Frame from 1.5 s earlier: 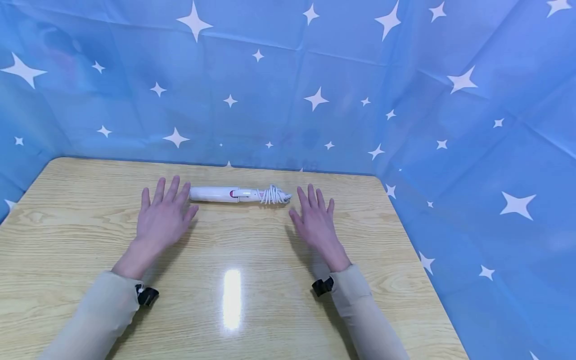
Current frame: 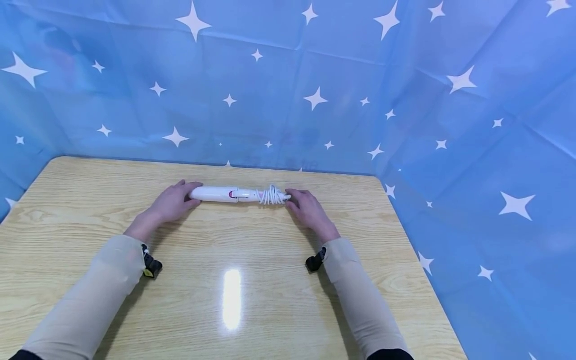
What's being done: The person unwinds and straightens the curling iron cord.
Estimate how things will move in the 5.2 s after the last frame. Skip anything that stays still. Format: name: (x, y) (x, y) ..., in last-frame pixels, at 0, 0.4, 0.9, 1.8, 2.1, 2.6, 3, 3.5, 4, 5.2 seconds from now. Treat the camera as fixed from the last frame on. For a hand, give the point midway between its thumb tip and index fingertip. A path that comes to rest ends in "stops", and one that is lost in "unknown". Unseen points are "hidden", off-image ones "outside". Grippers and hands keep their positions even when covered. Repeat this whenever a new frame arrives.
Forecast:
white and pink curling iron with cord: (239, 195) (238, 197) (237, 198) (235, 197) (236, 196) (232, 197) (228, 196) (228, 199) (227, 200) (219, 195)
left hand: (207, 192) (206, 194) (205, 196) (200, 194) (201, 194) (203, 194) (197, 193) (197, 194) (195, 195) (186, 193)
right hand: (292, 196) (290, 198) (290, 200) (295, 202) (297, 201) (297, 201) (295, 200) (299, 193) (303, 201) (326, 225)

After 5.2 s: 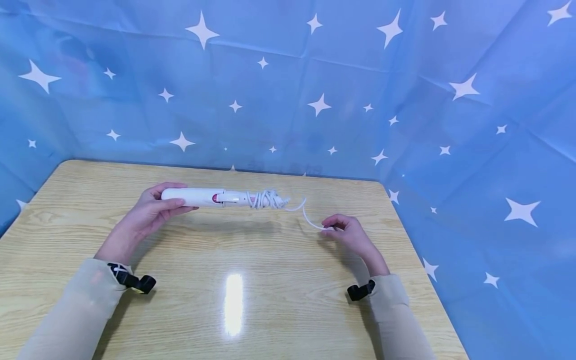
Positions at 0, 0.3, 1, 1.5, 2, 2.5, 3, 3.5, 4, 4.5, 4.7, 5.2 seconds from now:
white and pink curling iron with cord: (224, 198) (225, 200) (227, 199) (225, 200) (221, 203) (221, 203) (221, 201) (221, 202) (219, 202) (219, 204) (215, 202) (212, 200)
left hand: (192, 196) (193, 197) (194, 198) (192, 197) (188, 200) (188, 201) (189, 199) (188, 199) (186, 200) (186, 201) (182, 200) (178, 198)
right hand: (330, 229) (327, 228) (300, 215) (298, 224) (314, 218) (327, 213) (324, 218) (304, 211) (293, 222) (312, 215) (324, 211) (333, 217)

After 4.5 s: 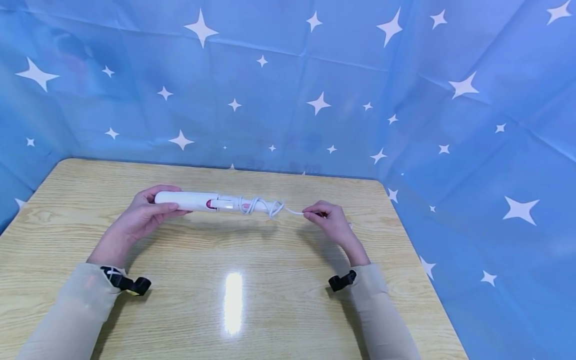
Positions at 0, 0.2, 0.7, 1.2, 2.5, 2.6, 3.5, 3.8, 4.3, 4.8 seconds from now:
white and pink curling iron with cord: (218, 203) (215, 200) (211, 199) (210, 197) (207, 195) (206, 196) (203, 196) (205, 197) stops
left hand: (185, 200) (181, 198) (178, 197) (177, 196) (174, 195) stops
right hand: (311, 213) (324, 210) (333, 216) (325, 211) (295, 229) (303, 227) (328, 219) (323, 210) (291, 200) (288, 211)

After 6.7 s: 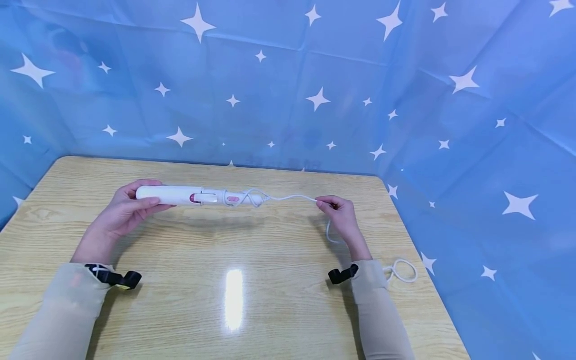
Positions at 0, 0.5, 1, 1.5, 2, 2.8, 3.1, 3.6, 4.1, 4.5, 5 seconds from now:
left hand: (167, 193) (163, 192) (164, 195) (164, 197) (166, 197) (167, 199) (165, 198) (162, 196) (155, 195) (154, 196) (158, 198)
right hand: (324, 201) (326, 202) (322, 192) (300, 180) (282, 183) (276, 203) (284, 205) (296, 206) (315, 201) (316, 205) (307, 198)

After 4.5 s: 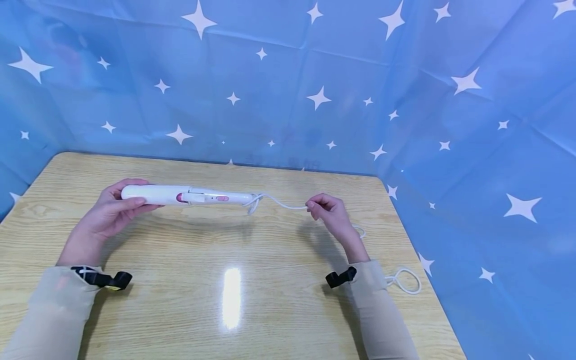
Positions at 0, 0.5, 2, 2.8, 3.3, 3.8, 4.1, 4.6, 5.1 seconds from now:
white and pink curling iron with cord: (189, 196) (192, 200) (194, 203) (184, 200) (183, 202) (178, 204) (158, 196) (153, 194) (138, 195)
left hand: (152, 193) (156, 196) (157, 200) (147, 198) (145, 199) (138, 200) (120, 198) (113, 197) (98, 198)
right hand: (315, 204) (307, 198) (277, 205) (291, 215) (300, 215) (310, 211) (326, 205) (314, 202) (309, 197)

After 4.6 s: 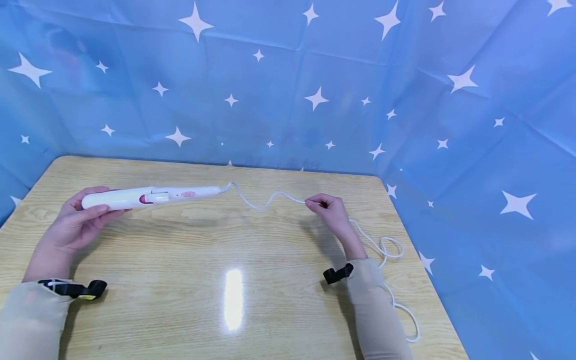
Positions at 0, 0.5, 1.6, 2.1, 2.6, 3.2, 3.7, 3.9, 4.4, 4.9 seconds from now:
white and pink curling iron with cord: (152, 196) (138, 197) (125, 198) (116, 194) stops
left hand: (113, 199) (98, 200) (88, 191) (74, 183) (75, 183) (73, 186) (57, 182) (58, 177) (98, 182) (105, 191)
right hand: (313, 202) (308, 197) (300, 205) (294, 206) (292, 207) (310, 212) (349, 223) (371, 227) (380, 258) (373, 267)

